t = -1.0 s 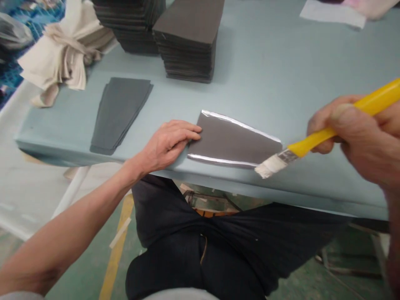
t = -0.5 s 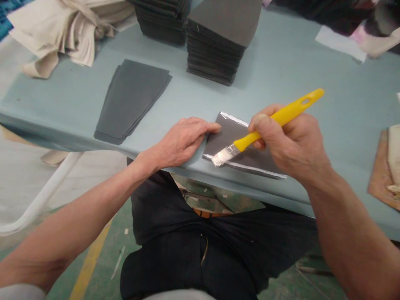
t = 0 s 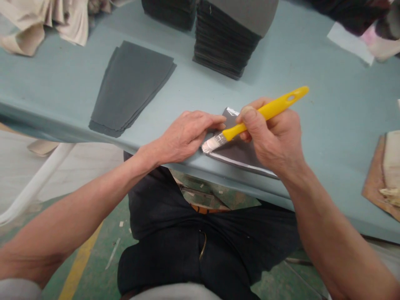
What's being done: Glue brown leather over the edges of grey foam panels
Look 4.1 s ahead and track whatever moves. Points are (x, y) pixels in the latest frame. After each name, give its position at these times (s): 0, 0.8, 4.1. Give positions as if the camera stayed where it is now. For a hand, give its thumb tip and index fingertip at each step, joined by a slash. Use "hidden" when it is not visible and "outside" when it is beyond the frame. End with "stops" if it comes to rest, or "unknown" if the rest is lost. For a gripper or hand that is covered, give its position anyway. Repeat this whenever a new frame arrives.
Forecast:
left hand: (206, 133)/(227, 126) (205, 135)/(216, 131) unknown

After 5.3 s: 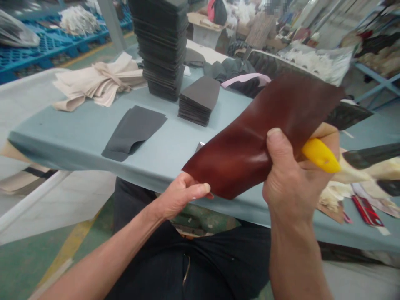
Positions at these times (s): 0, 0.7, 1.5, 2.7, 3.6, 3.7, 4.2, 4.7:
yellow-handled glue brush: (319, 154) (293, 171) (275, 174) (272, 173) stops
brown leather piece with grey backing: (259, 140) (238, 155) (229, 164) stops
left hand: (210, 184)/(214, 178) (211, 150)/(205, 147) (208, 154)/(193, 157) (201, 157)/(191, 159) (202, 159)/(192, 159) stops
right hand: (272, 132)/(295, 141) (266, 165)/(289, 168) (252, 176)/(268, 176) stops

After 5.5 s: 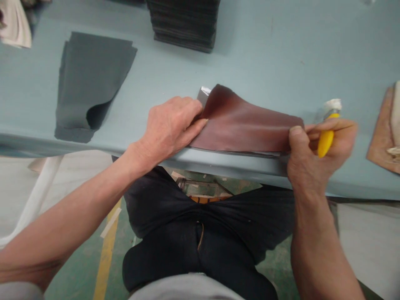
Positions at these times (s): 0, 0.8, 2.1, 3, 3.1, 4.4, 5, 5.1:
yellow-handled glue brush: (329, 127) (334, 126) (328, 121) (324, 122) (324, 122) (333, 124) (289, 128) (291, 128)
brown leather piece with grey backing: (245, 125) (242, 123) (236, 121) stops
left hand: (202, 122)/(197, 121) (200, 118)/(189, 121) (202, 115)/(182, 119) (204, 115)/(182, 118) (204, 115)/(182, 118) (201, 117)/(186, 122) stops
right hand: (292, 134)/(314, 130) (288, 134)/(305, 134) (286, 138)/(297, 135) (283, 138)/(293, 134) (284, 139)/(293, 134) (293, 137)/(294, 135) (259, 139)/(257, 142) (257, 139)/(256, 141)

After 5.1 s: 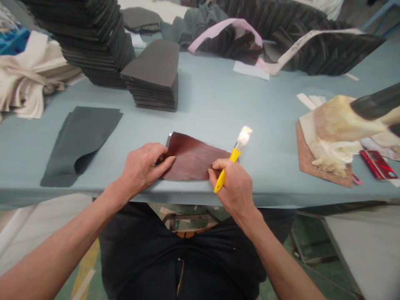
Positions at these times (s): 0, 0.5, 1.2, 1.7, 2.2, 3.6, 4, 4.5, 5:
yellow-handled glue brush: (233, 158) (240, 158) (235, 158) (236, 159) (235, 159) (223, 150) (228, 151) stops
brown leather piece with grey backing: (198, 158) (197, 160) (197, 160) (196, 159) (198, 159) (195, 157) (195, 158) (195, 158) (189, 158)
left hand: (171, 158)/(163, 162) (171, 157)/(161, 162) (172, 158)/(171, 154) (205, 193)/(205, 166) (196, 174)/(200, 149) (195, 163)/(195, 141) (202, 166)/(202, 144) (202, 173)/(199, 145) (187, 171)/(180, 138)
right hand: (215, 168)/(213, 170) (221, 167)/(219, 168) (221, 167)/(217, 166) (220, 167)/(217, 168) (219, 168)/(217, 169) (206, 163)/(207, 153) (212, 161)/(211, 152) stops

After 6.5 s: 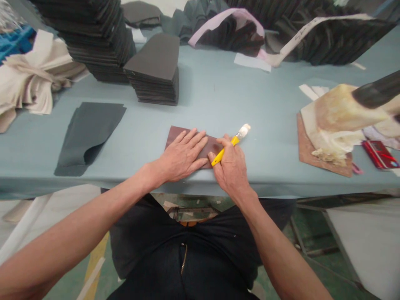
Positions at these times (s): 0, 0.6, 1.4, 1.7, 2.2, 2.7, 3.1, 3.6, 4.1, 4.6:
yellow-handled glue brush: (231, 145) (239, 144) (271, 156) (266, 162) (263, 158) (259, 154) stops
left hand: (205, 159)/(206, 138) (180, 147)/(178, 128) (211, 160)/(214, 141) (215, 158)/(221, 141) (225, 163)/(228, 143) (223, 173)/(226, 140) (220, 174)/(224, 139) (221, 173)/(223, 137) (217, 171)/(223, 138) (222, 173)/(222, 139)
right hand: (212, 154)/(216, 142) (219, 153)/(223, 141) (248, 161)/(252, 153) (244, 168)/(245, 162) (244, 163)/(247, 155) (238, 157)/(243, 149) (240, 155)/(244, 148) (242, 153)/(247, 147) stops

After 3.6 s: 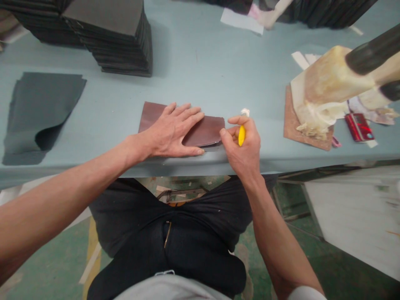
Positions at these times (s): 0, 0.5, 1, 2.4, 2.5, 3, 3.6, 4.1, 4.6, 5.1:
yellow-handled glue brush: (243, 127) (244, 127) (242, 129) (235, 120) (235, 120) (232, 121) (237, 123) (249, 132) (244, 132) (241, 132)
left hand: (202, 154)/(204, 115) (198, 152)/(204, 117) (203, 154)/(203, 118) (202, 145)/(202, 134) (201, 143)/(201, 137) (197, 139)/(201, 141) (205, 143)/(198, 143) (202, 161)/(206, 142) (200, 172)/(214, 152) (208, 170)/(218, 138)
right hand: (222, 131)/(228, 124) (222, 132)/(227, 125) (221, 131)/(228, 125) (214, 124)/(219, 118) (214, 124)/(218, 117) (213, 125)/(216, 118) (218, 126)/(221, 121) (230, 127)/(233, 129) (223, 134)/(228, 132) (221, 134)/(225, 131)

